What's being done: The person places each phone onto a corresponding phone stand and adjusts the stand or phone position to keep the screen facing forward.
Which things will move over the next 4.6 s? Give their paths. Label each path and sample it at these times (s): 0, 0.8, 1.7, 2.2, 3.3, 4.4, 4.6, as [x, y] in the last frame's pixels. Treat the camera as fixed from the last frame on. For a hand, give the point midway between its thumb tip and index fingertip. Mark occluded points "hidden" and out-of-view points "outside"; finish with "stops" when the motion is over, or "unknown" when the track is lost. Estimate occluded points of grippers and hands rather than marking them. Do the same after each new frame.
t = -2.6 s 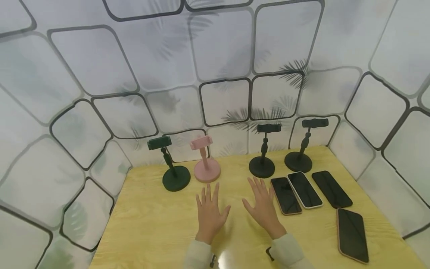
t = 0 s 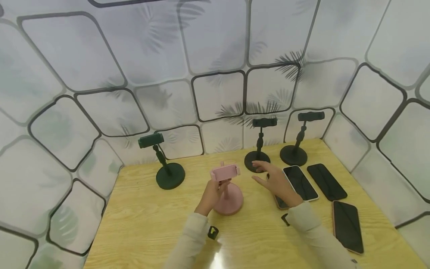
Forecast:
pink phone stand: [226, 191] [228, 189] [227, 188] [227, 188] [221, 194] [220, 198] [221, 198]
phone in pink case: [281, 199] [281, 199] [272, 193] [235, 173] [221, 175] [220, 171] [222, 171]
left hand: [230, 178] [229, 179] [229, 179] [229, 178] [212, 171] [216, 173] [216, 173]
right hand: [252, 170] [270, 176] [268, 180] [247, 156] [223, 157] [221, 152] [222, 152]

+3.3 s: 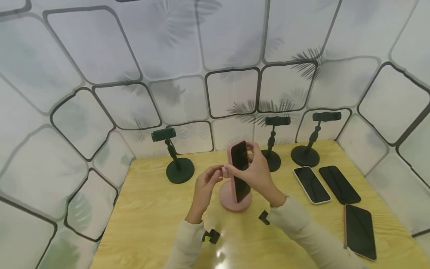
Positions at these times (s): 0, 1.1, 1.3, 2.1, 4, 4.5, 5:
pink phone stand: [232, 191] [229, 195] [231, 196] [233, 196] [229, 169] [226, 155] [226, 155]
phone in pink case: [240, 172] [236, 168] [237, 169] [237, 167] [226, 142] [224, 128] [224, 128]
left hand: [224, 168] [227, 170] [227, 170] [228, 168] [226, 159] [212, 144] [177, 150]
right hand: [235, 155] [233, 149] [234, 149] [232, 147] [309, 178] [304, 178] [307, 183]

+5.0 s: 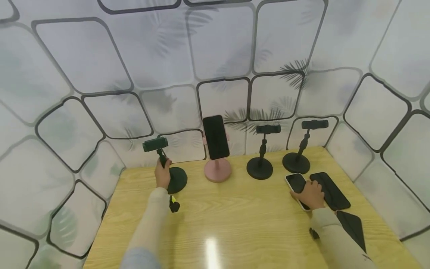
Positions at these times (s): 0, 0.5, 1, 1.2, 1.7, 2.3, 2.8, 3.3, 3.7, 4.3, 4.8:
dark green phone stand: [165, 164] [191, 188] [231, 201] [237, 203] [235, 208] [235, 208] [236, 209] [237, 211] [236, 212] [237, 215] [237, 216]
phone in white case: [300, 191] [302, 191] [274, 186] [254, 191] [244, 194] [245, 192] [245, 190] [246, 186] [243, 185] [244, 184] [240, 184]
left hand: [169, 158] [196, 183] [235, 197] [242, 199] [224, 184] [233, 187] [231, 187] [231, 190] [228, 190] [229, 192] [226, 189]
right hand: [299, 189] [301, 185] [271, 180] [251, 184] [241, 187] [242, 185] [242, 184] [242, 180] [240, 179] [240, 175] [236, 174]

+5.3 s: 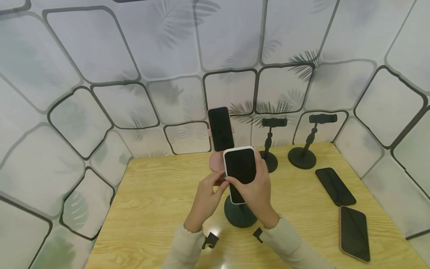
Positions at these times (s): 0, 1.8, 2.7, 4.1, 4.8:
dark green phone stand: [239, 208] [198, 188] [190, 161] stops
black phone stand: [268, 145] [268, 145] [268, 145] [269, 161] [267, 193]
phone in white case: [241, 175] [186, 160] [177, 132] stops
left hand: [230, 177] [194, 171] [194, 161] [270, 159] [270, 191]
right hand: [239, 164] [336, 188] [347, 221] [317, 188] [259, 177]

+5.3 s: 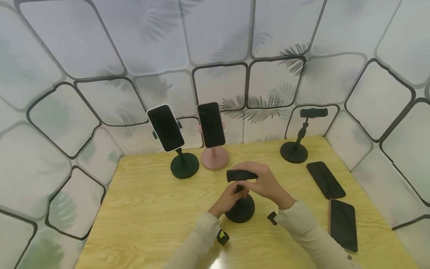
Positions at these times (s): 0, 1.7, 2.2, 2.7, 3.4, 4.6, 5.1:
black phone stand: [241, 194] [239, 193] [238, 193] [238, 194] [239, 194] [234, 201] [235, 204]
phone in salmon-pink case: [343, 225] [343, 225] [341, 223] [337, 222] [261, 178] [239, 177] [239, 176]
left hand: [248, 190] [245, 192] [245, 193] [245, 192] [245, 192] [225, 169] [230, 174]
right hand: [235, 175] [324, 200] [334, 210] [335, 216] [263, 167] [238, 167] [237, 166]

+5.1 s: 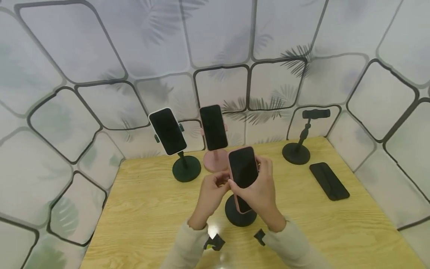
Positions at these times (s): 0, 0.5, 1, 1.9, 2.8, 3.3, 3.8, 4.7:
black phone stand: [239, 208] [240, 209] [241, 209] [241, 209] [246, 205] [253, 166] [252, 160] [250, 151]
phone in salmon-pink case: [245, 179] [248, 177] [247, 176] [247, 176] [247, 173] [256, 133] [255, 129] [254, 122]
left hand: [234, 177] [235, 178] [235, 178] [234, 176] [246, 180] [253, 151] unknown
right hand: [240, 169] [245, 166] [246, 164] [246, 166] [289, 175] [328, 184] [329, 186] [331, 188]

